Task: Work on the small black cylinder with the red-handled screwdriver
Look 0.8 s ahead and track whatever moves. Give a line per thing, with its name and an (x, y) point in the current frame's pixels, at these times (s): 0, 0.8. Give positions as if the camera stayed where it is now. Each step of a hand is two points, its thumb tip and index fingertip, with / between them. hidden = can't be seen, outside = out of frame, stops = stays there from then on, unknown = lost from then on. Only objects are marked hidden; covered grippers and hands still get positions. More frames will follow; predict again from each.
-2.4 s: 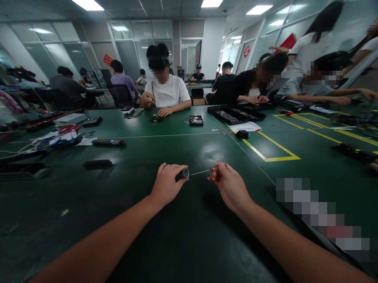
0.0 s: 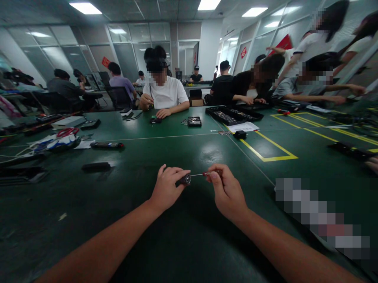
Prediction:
red-handled screwdriver: (206, 174) (212, 167)
right hand: (211, 172)/(207, 172) (224, 165)/(219, 163)

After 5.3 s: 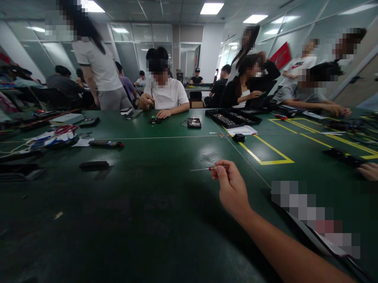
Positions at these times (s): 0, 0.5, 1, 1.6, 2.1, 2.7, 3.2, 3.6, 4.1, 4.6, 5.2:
red-handled screwdriver: (210, 168) (210, 169) (208, 170) (213, 167) (218, 170) (205, 175) (204, 175) (205, 176) (205, 175) (209, 170) (206, 173)
small black cylinder with silver rim: hidden hidden (52, 169) (180, 178) (179, 176) (182, 179) (181, 178) (182, 179) (183, 180) (181, 177) (182, 177)
right hand: (219, 166)/(214, 165) (219, 166)/(213, 165) (212, 168)/(210, 165) (219, 166)/(216, 163) (230, 162)/(224, 165) (210, 170)/(207, 171) (208, 173)/(206, 171) (213, 171)/(208, 170) (214, 171)/(208, 169) (220, 160)/(215, 167) (215, 165)/(210, 168)

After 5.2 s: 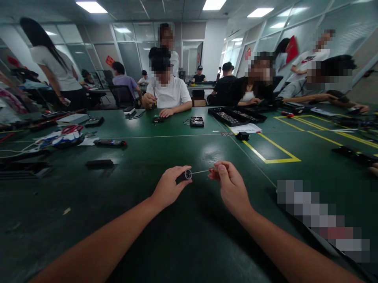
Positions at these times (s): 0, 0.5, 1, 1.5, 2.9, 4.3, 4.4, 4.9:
right hand: (219, 163)/(214, 165) (216, 165)/(210, 168) (215, 166)/(209, 171) (217, 162)/(215, 169) (216, 166)/(210, 169) (217, 164)/(211, 168) (218, 165)/(210, 172) (219, 161)/(214, 168)

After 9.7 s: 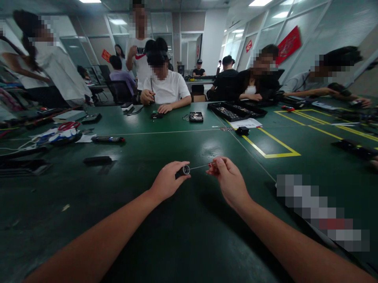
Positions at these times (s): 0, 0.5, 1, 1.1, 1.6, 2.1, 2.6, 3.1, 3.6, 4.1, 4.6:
right hand: (216, 157)/(213, 161) (214, 161)/(208, 166) (217, 155)/(214, 163) (218, 154)/(215, 159) (215, 159)/(208, 165) (215, 161)/(206, 165) (213, 162)/(207, 161) (212, 163)/(207, 167) (213, 162)/(208, 164) (213, 162)/(208, 162) (218, 156)/(214, 159)

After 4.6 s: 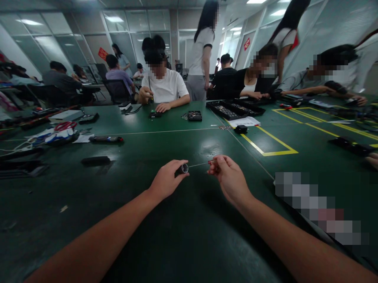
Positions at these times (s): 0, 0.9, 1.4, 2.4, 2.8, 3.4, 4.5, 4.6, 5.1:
left hand: (187, 174)/(189, 162) (188, 177)/(190, 165) (186, 174)/(187, 161) (188, 176)/(189, 163) (188, 176)/(189, 163) (188, 177)/(189, 164) (185, 175)/(187, 163) (184, 173)/(185, 163) (185, 167)/(191, 160)
right hand: (217, 155)/(213, 159) (211, 163)/(206, 162) (217, 154)/(215, 158) (210, 163)/(206, 164) (212, 160)/(208, 162) (214, 161)/(209, 163) (214, 158)/(210, 162) (216, 158)/(212, 161) (218, 156)/(214, 159)

